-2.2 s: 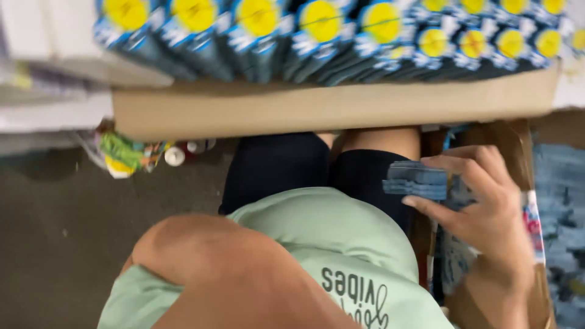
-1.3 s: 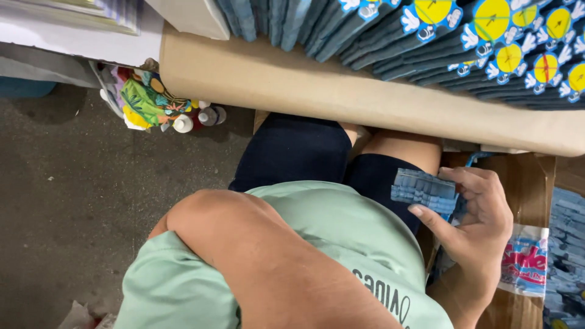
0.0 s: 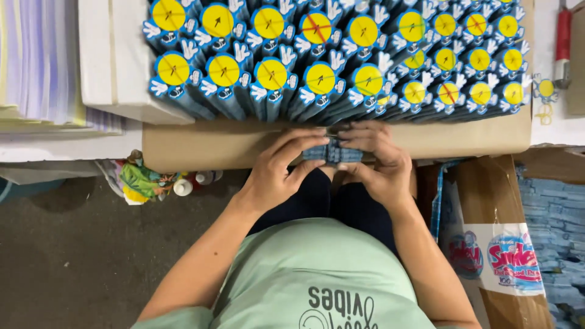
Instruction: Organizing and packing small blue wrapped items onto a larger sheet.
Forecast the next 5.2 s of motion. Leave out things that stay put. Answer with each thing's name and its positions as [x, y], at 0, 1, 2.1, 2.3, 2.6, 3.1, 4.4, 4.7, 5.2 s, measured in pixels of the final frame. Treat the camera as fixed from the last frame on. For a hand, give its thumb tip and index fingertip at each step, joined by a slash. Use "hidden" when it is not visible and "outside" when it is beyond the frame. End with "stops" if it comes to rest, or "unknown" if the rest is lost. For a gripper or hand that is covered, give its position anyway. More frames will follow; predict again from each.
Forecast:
stack of blue and yellow clock cutouts: [332, 151] [337, 152] [339, 157] [340, 161] [339, 166] [334, 160] [335, 161] [340, 155] [338, 156]
left hand: [324, 161]/[327, 139] [325, 169]/[324, 144] [324, 170]/[324, 149] [322, 170]/[327, 145] [326, 176]/[331, 149] [314, 153]/[316, 131] [329, 171]/[329, 144] [327, 171]/[331, 148] [328, 169]/[330, 149]
right hand: [338, 164]/[345, 142] [347, 165]/[352, 148] [333, 171]/[341, 153] [333, 168]/[340, 151] [333, 168]/[339, 152] [332, 184]/[346, 148] [332, 173]/[346, 146] [337, 167]/[344, 149] [338, 166]/[345, 149]

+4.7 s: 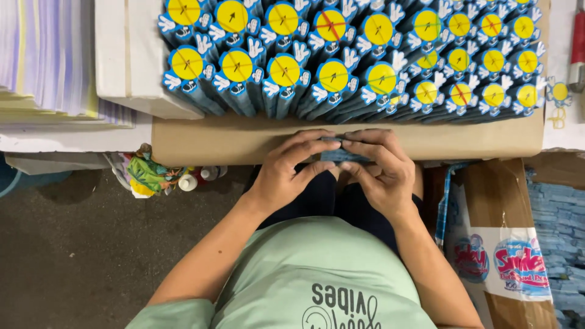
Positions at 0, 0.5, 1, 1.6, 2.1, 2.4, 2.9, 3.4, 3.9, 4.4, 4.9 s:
stack of blue and yellow clock cutouts: [344, 153] [342, 154] [341, 148] [341, 153] [332, 154] [334, 157] [336, 158] [344, 153] [344, 144] [347, 168] [355, 169]
left hand: [331, 168]/[335, 146] [331, 167]/[334, 147] [325, 162]/[327, 136] [331, 167]/[333, 149] [327, 159]/[324, 141] [324, 183]/[321, 135] [326, 180]/[328, 136] [340, 164]/[339, 144] [337, 159]/[337, 138] [332, 162]/[339, 145] [358, 187]/[353, 152]
right hand: [340, 165]/[348, 147] [342, 164]/[350, 147] [343, 166]/[348, 140] [342, 165]/[346, 148] [333, 175]/[349, 137] [338, 174]/[347, 141] [344, 175]/[352, 138] [345, 163]/[349, 144] [349, 162]/[354, 140] [350, 192]/[374, 152] [356, 191]/[378, 155]

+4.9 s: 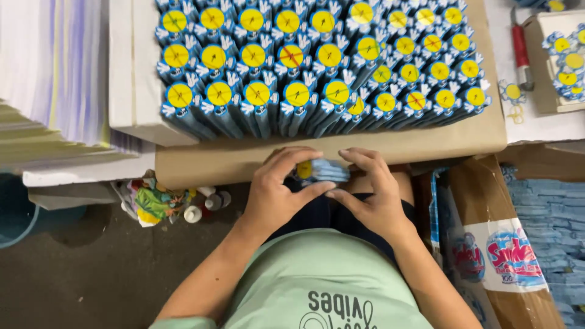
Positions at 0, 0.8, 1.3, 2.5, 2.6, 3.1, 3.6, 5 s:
stack of blue and yellow clock cutouts: [324, 171] [314, 166] [318, 167] [374, 91] [372, 91] [378, 94] stops
left hand: [328, 186]/[319, 156] [308, 170]/[304, 150] [321, 191]/[312, 147] [348, 171]/[346, 153] [347, 169]/[346, 153] [340, 106]/[347, 90] [336, 116]/[338, 104] [321, 124]/[316, 123]
right hand: [332, 193]/[343, 157] [324, 169]/[324, 150] [333, 173]/[332, 155] [351, 119]/[396, 66] [351, 119]/[388, 67] [357, 113]/[391, 56] [358, 119]/[388, 56] [354, 105]/[380, 50]

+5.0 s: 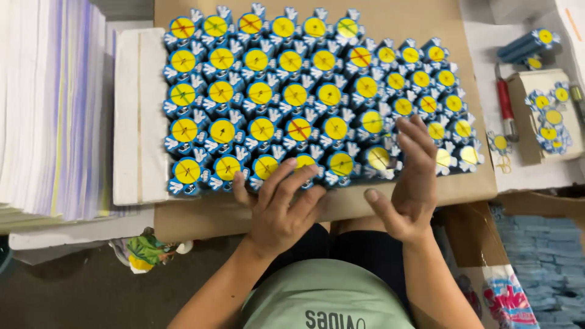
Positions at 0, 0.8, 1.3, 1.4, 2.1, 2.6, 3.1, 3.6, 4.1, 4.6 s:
stack of blue and yellow clock cutouts: hidden hidden outside outside [583, 262] [558, 244] outside [342, 271] [316, 258] [320, 265]
left hand: [325, 194]/[320, 193] [343, 193]/[342, 182] [433, 275]/[446, 277] [453, 292]/[469, 293] [460, 277]/[468, 271] [463, 288]/[467, 282] [464, 302]/[480, 263] [333, 272]/[331, 245] [310, 252]/[307, 237] [318, 259]/[317, 237]
right hand: [362, 191]/[388, 142] [367, 187]/[384, 163] [461, 259]/[500, 235] [518, 294]/[557, 277] [552, 258]/[571, 257] [532, 246]/[553, 232] [575, 289]/outside [348, 261]/[351, 236] [334, 248]/[336, 232] [326, 257]/[329, 239]

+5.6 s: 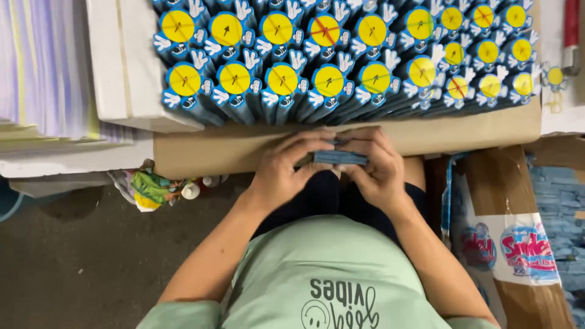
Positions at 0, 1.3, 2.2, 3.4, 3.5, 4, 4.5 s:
stack of blue and yellow clock cutouts: [339, 156] [339, 157] [334, 160] [342, 180] [344, 180] [347, 160] [341, 154]
left hand: [328, 173]/[329, 154] [319, 176]/[334, 146] [330, 173]/[331, 155] [324, 171]/[332, 135] [327, 182]/[335, 134] [338, 180]/[340, 137] [333, 173]/[329, 132]
right hand: [337, 172]/[345, 154] [335, 180]/[353, 151] [338, 172]/[343, 154] [340, 211]/[361, 153] [342, 207]/[363, 155] [347, 179]/[363, 145] [343, 175]/[358, 136]

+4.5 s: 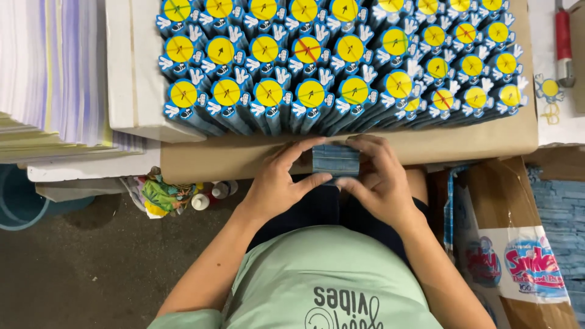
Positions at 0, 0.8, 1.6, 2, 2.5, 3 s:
stack of blue and yellow clock cutouts: [335, 161] [337, 167] [384, 191] outside outside outside
left hand: [328, 179]/[323, 140] [325, 187]/[327, 154] [399, 225]/[396, 166] outside outside outside
right hand: [339, 181]/[352, 144] [345, 181]/[335, 152] [390, 208]/[434, 171] [531, 62]/outside outside outside

